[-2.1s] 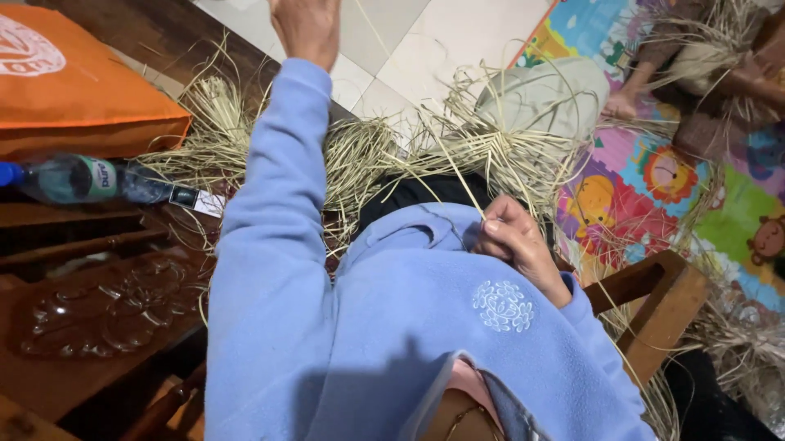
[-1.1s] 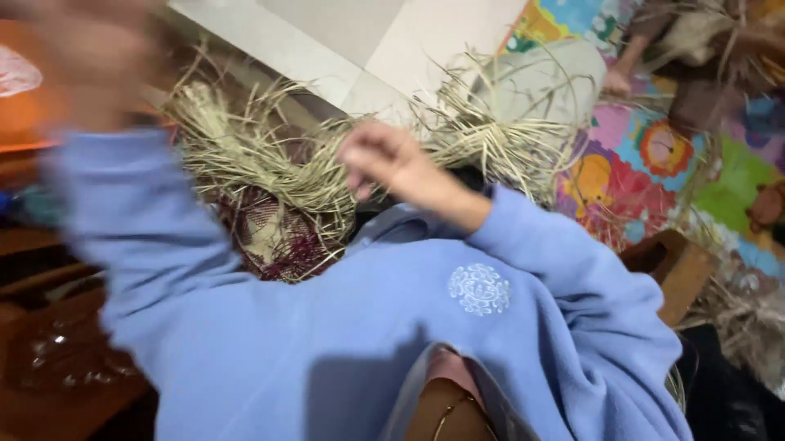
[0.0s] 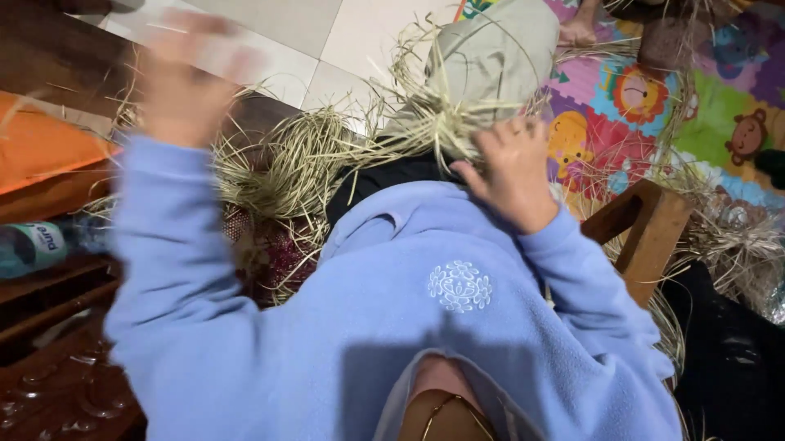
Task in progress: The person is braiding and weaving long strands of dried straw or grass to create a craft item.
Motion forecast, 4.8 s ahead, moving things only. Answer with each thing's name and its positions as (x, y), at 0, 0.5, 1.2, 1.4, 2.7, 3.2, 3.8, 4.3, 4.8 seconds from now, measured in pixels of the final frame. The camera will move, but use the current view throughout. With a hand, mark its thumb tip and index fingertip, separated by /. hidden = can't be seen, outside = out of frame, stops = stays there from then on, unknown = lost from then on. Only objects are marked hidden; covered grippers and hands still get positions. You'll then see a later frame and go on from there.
partly woven straw piece: (449, 120) (446, 111) (444, 111) (442, 111) (457, 124) (465, 122) (491, 134) (496, 130) (488, 115)
left hand: (244, 63)/(228, 37) (455, 136)/(441, 129) (452, 130)/(445, 127) (446, 131)/(443, 125) (469, 145)/(462, 136) (466, 141)/(451, 136) (487, 157)/(465, 140) (493, 147)/(484, 134) (472, 126)/(470, 142)
right hand: (453, 164)/(475, 138) (457, 165)/(448, 141) (449, 168)/(448, 138) (447, 167)/(448, 137) (468, 146)/(472, 135) (457, 174)/(459, 166) (366, 194)/(375, 188) (359, 190)/(359, 184) (452, 155)/(467, 147)

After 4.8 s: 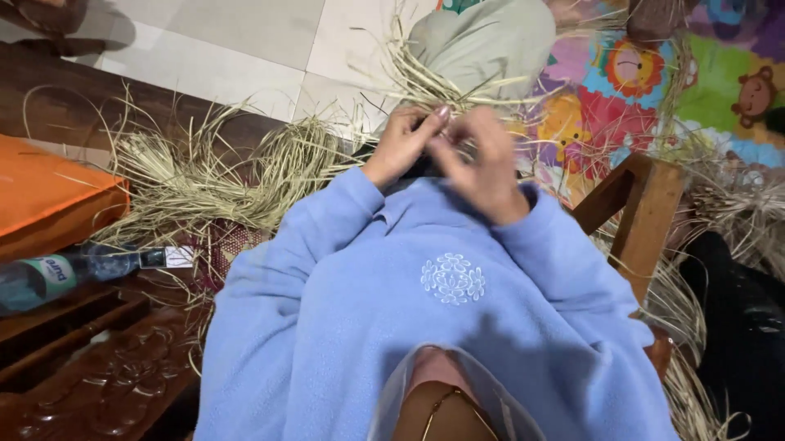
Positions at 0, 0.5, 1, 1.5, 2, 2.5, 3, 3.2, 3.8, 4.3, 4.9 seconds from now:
partly woven straw piece: (454, 103) (457, 118) (451, 119) (451, 118) (450, 118) (443, 124) (433, 126) (434, 126) (441, 124) (432, 114) (437, 108)
left hand: (443, 115)/(445, 132) (421, 128)/(408, 120) (434, 127)/(432, 128) (455, 139)/(455, 125) (443, 141)/(451, 133) (436, 141)/(436, 140) (426, 145)/(427, 140) (421, 147)/(425, 140) (434, 143)/(434, 137) (438, 141)/(438, 137) (432, 131)/(434, 123)
right hand: (423, 147)/(436, 137) (446, 138)/(469, 145) (444, 148)/(458, 153) (457, 138)/(464, 149) (462, 135)/(468, 144) (458, 136)/(462, 129) (450, 148)/(430, 140) (449, 151)/(446, 153) (457, 139)/(453, 111) (441, 128)/(443, 125) (441, 151)/(438, 151)

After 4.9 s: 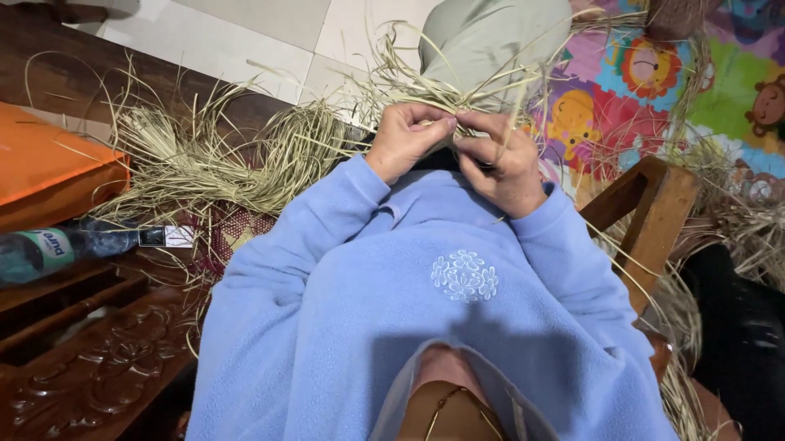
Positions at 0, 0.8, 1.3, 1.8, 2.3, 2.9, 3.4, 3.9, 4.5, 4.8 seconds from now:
partly woven straw piece: (456, 103) (459, 111) (455, 112) (457, 110) (457, 111) (458, 113) (460, 118) (451, 112) (442, 107) (432, 100)
left hand: (449, 126)/(451, 118) (446, 124)/(447, 113) (443, 125)/(445, 115) (447, 124)/(448, 112) (446, 132)/(449, 121) (447, 133)/(448, 123) (448, 135)/(449, 125) (451, 137)/(450, 127) (445, 135)/(443, 128) (441, 141)/(434, 129)
right hand: (458, 147)/(456, 147) (473, 140)/(477, 131) (451, 137)/(458, 131) (456, 139)/(461, 140) (458, 144)/(461, 137) (459, 144)/(463, 140) (455, 156)/(451, 147) (458, 121)/(460, 117) (453, 124)/(460, 123) (432, 124)/(442, 119)

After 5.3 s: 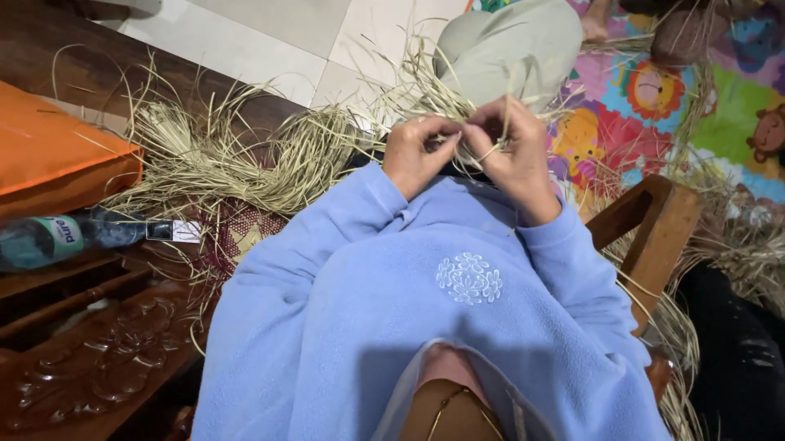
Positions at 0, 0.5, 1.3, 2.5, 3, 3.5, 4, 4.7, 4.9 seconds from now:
partly woven straw piece: (459, 113) (474, 120) (531, 128) (537, 130) (522, 125) (486, 118) (474, 111) (453, 102) (462, 106)
left hand: (456, 138)/(457, 132) (459, 144)/(454, 134) (501, 129)/(486, 136) (514, 142)/(499, 146) (497, 139)/(494, 136) (466, 134)/(468, 132) (472, 133)/(469, 130) (469, 144)/(461, 129) (456, 133)/(458, 121)
right hand: (464, 130)/(469, 125) (457, 167)/(459, 160) (521, 187)/(532, 187) (545, 157)/(547, 159) (523, 161)/(533, 158) (487, 152)/(488, 142) (482, 118)/(485, 113) (452, 120)/(453, 112) (467, 124)/(473, 120)

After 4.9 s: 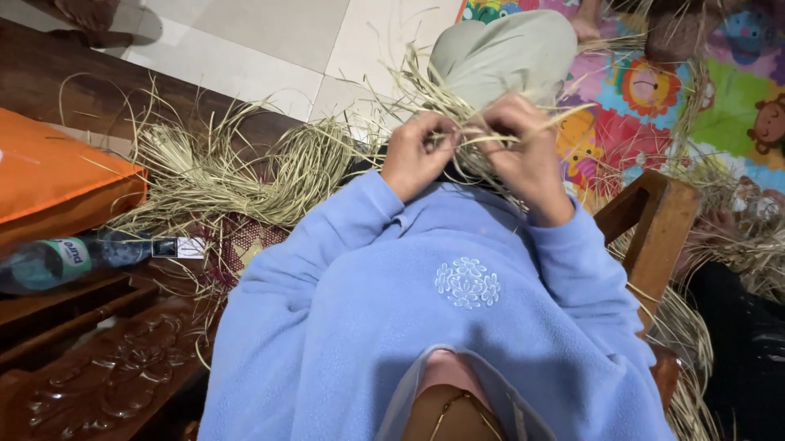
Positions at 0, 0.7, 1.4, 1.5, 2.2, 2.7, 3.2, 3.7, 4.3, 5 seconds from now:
left hand: (454, 142)/(456, 131) (454, 141)/(449, 140) (452, 125)/(451, 127) (452, 126)/(452, 128) (455, 129)/(452, 128) (452, 129)/(451, 126) (453, 134)/(452, 132) (460, 135)/(451, 134) (458, 152)/(453, 133) (447, 132)/(447, 131)
right hand: (464, 134)/(470, 130) (461, 177)/(470, 178) (463, 146)/(470, 141) (463, 147)/(471, 141) (462, 144)/(469, 135) (458, 149)/(474, 133) (463, 156)/(465, 141) (471, 142)/(467, 124) (449, 132)/(452, 117) (468, 164)/(475, 150)

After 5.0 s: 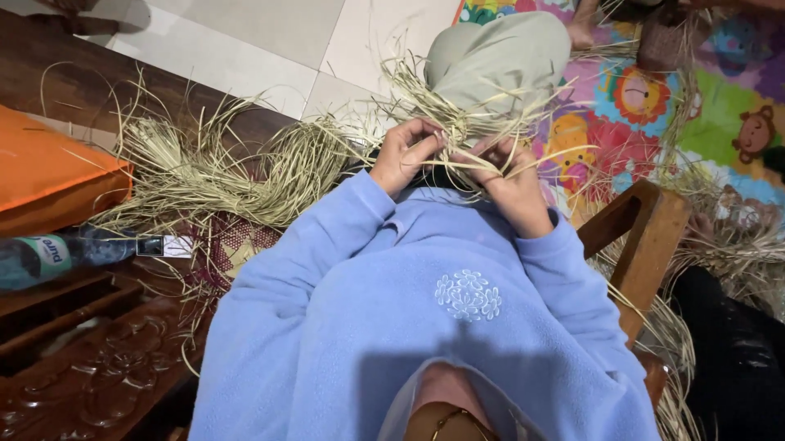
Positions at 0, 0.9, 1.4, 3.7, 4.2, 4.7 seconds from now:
partly woven straw piece: (459, 127) (457, 126) (459, 123) (437, 105) (449, 101) (449, 108)
left hand: (443, 135)/(442, 134) (446, 137)/(446, 136) (447, 128)/(448, 130) (425, 96)/(422, 107) (452, 110)/(438, 117) (451, 114)/(438, 121)
right hand: (465, 168)/(471, 154) (541, 157)/(540, 148) (456, 157)/(460, 154) unknown

